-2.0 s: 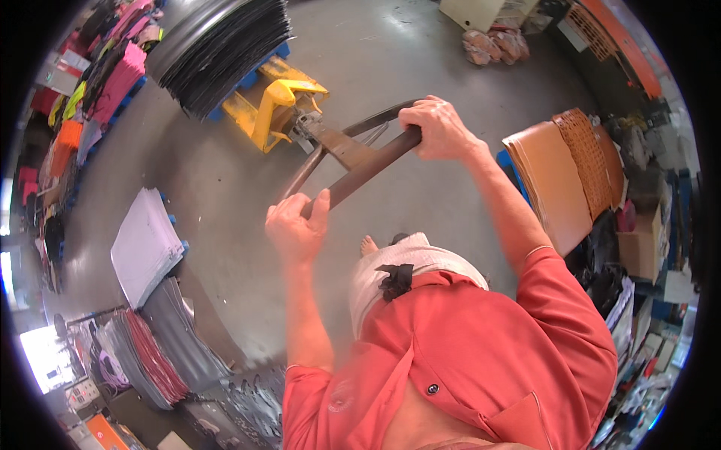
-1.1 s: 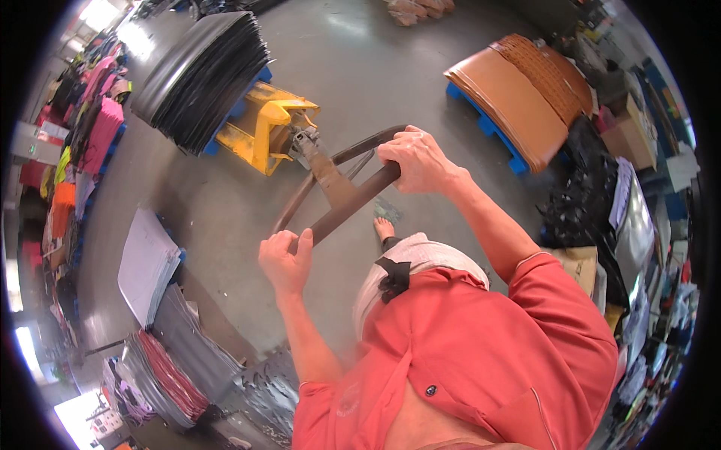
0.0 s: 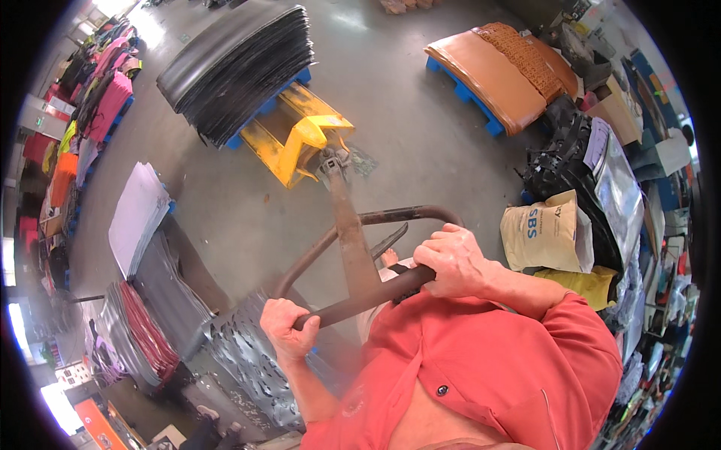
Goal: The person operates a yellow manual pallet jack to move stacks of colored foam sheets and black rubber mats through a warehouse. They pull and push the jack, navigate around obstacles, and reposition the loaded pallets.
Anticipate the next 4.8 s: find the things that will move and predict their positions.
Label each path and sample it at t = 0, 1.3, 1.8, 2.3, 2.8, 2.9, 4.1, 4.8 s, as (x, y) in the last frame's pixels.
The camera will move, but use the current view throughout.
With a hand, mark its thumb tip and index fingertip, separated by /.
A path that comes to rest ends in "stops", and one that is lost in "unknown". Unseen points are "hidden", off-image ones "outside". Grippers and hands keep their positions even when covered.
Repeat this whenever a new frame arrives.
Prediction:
yellow manual pallet jack: (313, 146) (437, 169) (445, 174) (409, 140) (315, 111) (301, 110) (163, 144) (139, 111)
stack of black rubber mats on blue pallet: (237, 70) (273, 88) (270, 90) (258, 83) (243, 75) (241, 74) (202, 69) (221, 40)
left hand: (323, 315)/(304, 318) (256, 329)/(257, 328) (370, 358)/(351, 367) (344, 352)/(331, 361) (256, 346)/(258, 351) (240, 342)/(240, 348) (114, 222)/(115, 232) (85, 182)/(89, 190)
right hand: (427, 270)/(427, 265) (399, 132)/(396, 111) (404, 118)/(410, 100) (348, 115)/(359, 85) (278, 107)/(274, 88) (269, 107)/(264, 89) (159, 87)/(155, 78) (128, 88)/(126, 83)

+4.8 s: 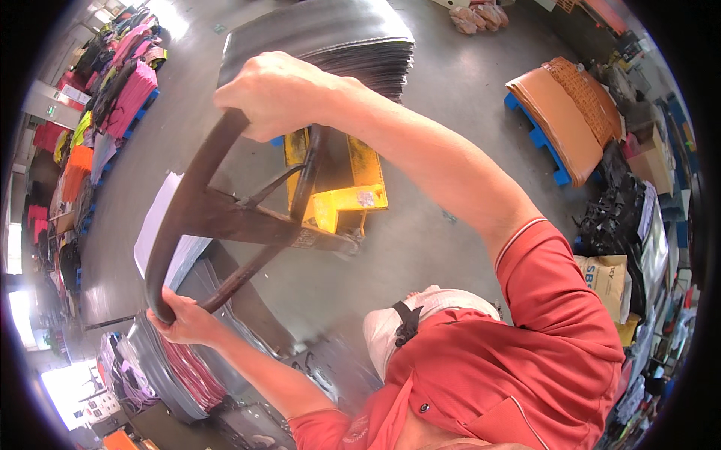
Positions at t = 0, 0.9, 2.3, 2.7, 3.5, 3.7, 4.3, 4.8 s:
yellow manual pallet jack: (336, 208) (211, 119) (218, 58) (275, 46) (214, 172) stops
stack of black rubber mats on blue pallet: (327, 47) (321, 20) (318, 7) (329, 4) (337, 5) stops
left hand: (158, 286)/(169, 298) (119, 140)/(122, 153) (133, 63)/(134, 66) (129, 65)/(130, 69) (390, 20)/(392, 24) (416, 4)/(416, 9) (425, 11)/(420, 19) (446, 10)/(439, 17)
right hand: (253, 122)/(248, 110) (188, 50)/(188, 43) (181, 16)/(183, 11) (195, 17)/(192, 8) (459, 79)/(459, 86) (472, 103)/(469, 107) (504, 21)/(508, 29) (489, 27)/(491, 37)

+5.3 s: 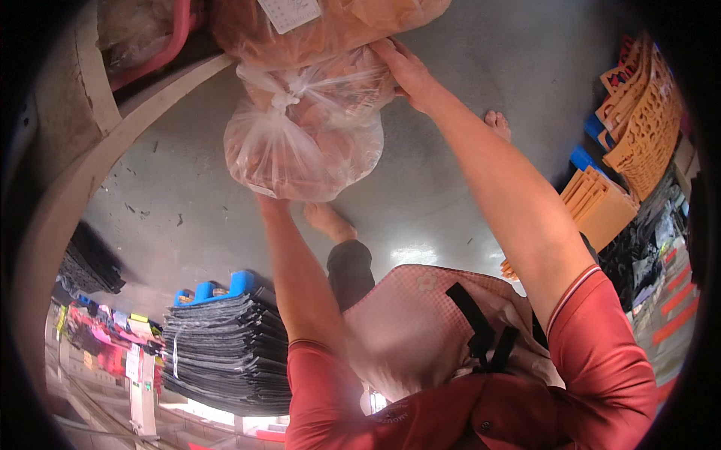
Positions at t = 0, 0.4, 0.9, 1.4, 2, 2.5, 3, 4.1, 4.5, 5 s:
smaller clear plastic bag of brown pieces: (308, 126) (348, 121) (401, 106) (405, 115) stops
left hand: (243, 160)/(260, 138) (303, 154)/(319, 132) unknown
right hand: (373, 41)/(381, 44) (391, 29)/(397, 36) (405, 24)/(407, 11) (545, 157)/(546, 143) (588, 297)/(589, 288) (504, 346)/(512, 326) (381, 388)/(398, 367) (153, 360)/(160, 349) (114, 359)/(121, 353) unknown

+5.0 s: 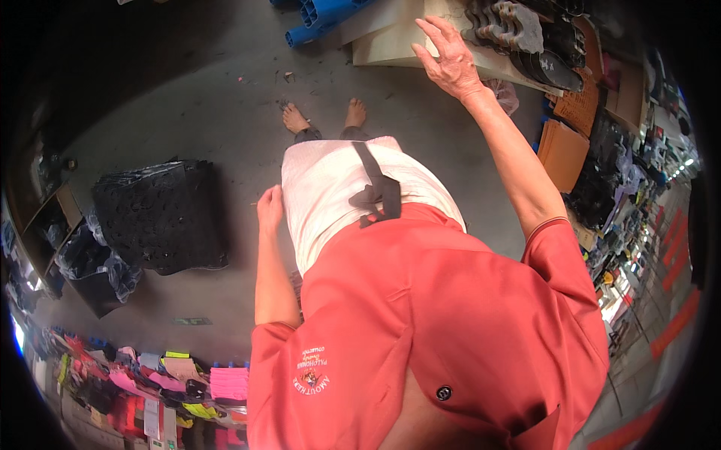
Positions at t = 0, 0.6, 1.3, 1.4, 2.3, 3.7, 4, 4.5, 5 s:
left hand: (277, 188)/(279, 190) (251, 167)/(255, 173) (237, 143)/(239, 151) (226, 136)/(228, 143) (147, 81)/(149, 91) (152, 91)/(153, 101) (154, 70)/(156, 78) (125, 60)/(127, 68) (83, 48)/(84, 54)
right hand: (419, 46)/(424, 23) (418, 54)/(442, 31) (419, 61)/(441, 37) (418, 56)/(443, 35) (426, 53)/(449, 37) (428, 52)/(449, 38) (430, 49)/(451, 35) (411, 51)/(438, 50) (171, 137)/(176, 139)

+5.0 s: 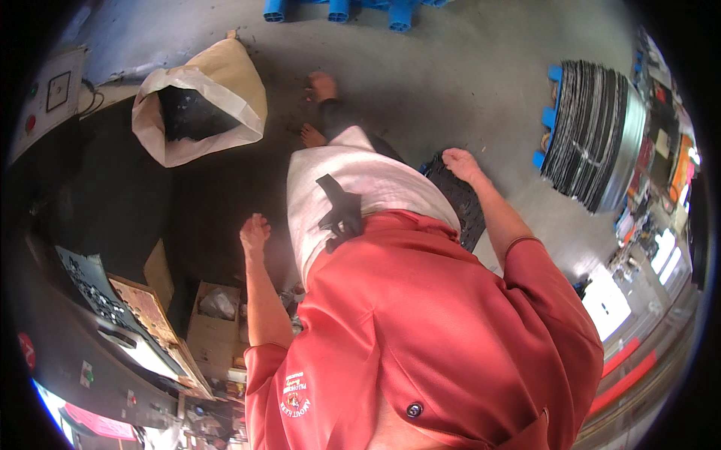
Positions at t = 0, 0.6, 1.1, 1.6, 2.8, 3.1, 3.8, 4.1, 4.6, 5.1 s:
left hand: (256, 212)/(262, 213) (262, 203)/(267, 203) (336, 128)/(335, 130) (338, 70)/(332, 75) (522, 113)/(513, 106) (581, 160)/(581, 153) (586, 194)/(594, 183) (597, 194)/(602, 182) (595, 188)/(597, 181) (618, 197)/(617, 190)
right hand: (442, 158)/(442, 156) (444, 188)/(441, 191) (472, 182)/(466, 183) (447, 203)/(436, 206) (528, 243)/(527, 239) (441, 250)/(438, 250) (504, 262)/(501, 260) (561, 268)/(558, 266) (558, 250)/(557, 250) (618, 224)/(616, 222)

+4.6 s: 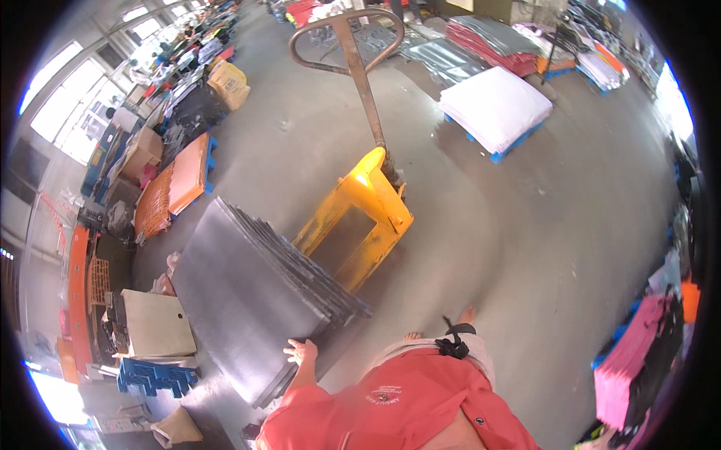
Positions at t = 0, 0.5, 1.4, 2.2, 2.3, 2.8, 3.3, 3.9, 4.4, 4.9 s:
yellow manual pallet jack: (372, 191) (372, 191) (394, 107) (376, 95) (372, 98) (371, 91) (367, 84) (389, 117) (390, 119) (411, 149)
stack of black rubber mats on blue pallet: (259, 298) (259, 298) (259, 298) (259, 298) (259, 298) (322, 44) (334, 60) (367, 59) (387, 51) (424, 101)
left hand: (310, 340)/(288, 341) (399, 235)/(383, 237) (370, 36)/(371, 39) (378, 42)/(377, 45) (378, 42)/(380, 47) (397, 43)/(395, 55) (408, 53)/(398, 77) (398, 51)/(398, 62) (418, 49)/(423, 55) (469, 73)/(476, 80)
right hand: (480, 394)/(478, 396) (538, 170)/(535, 173) (515, 153)/(518, 158) (307, 32)/(298, 35) (291, 36)/(282, 43) (294, 51)/(288, 60) (306, 32)/(306, 50) (293, 36)/(301, 43) (329, 17)/(336, 24) (428, 17)/(429, 20)

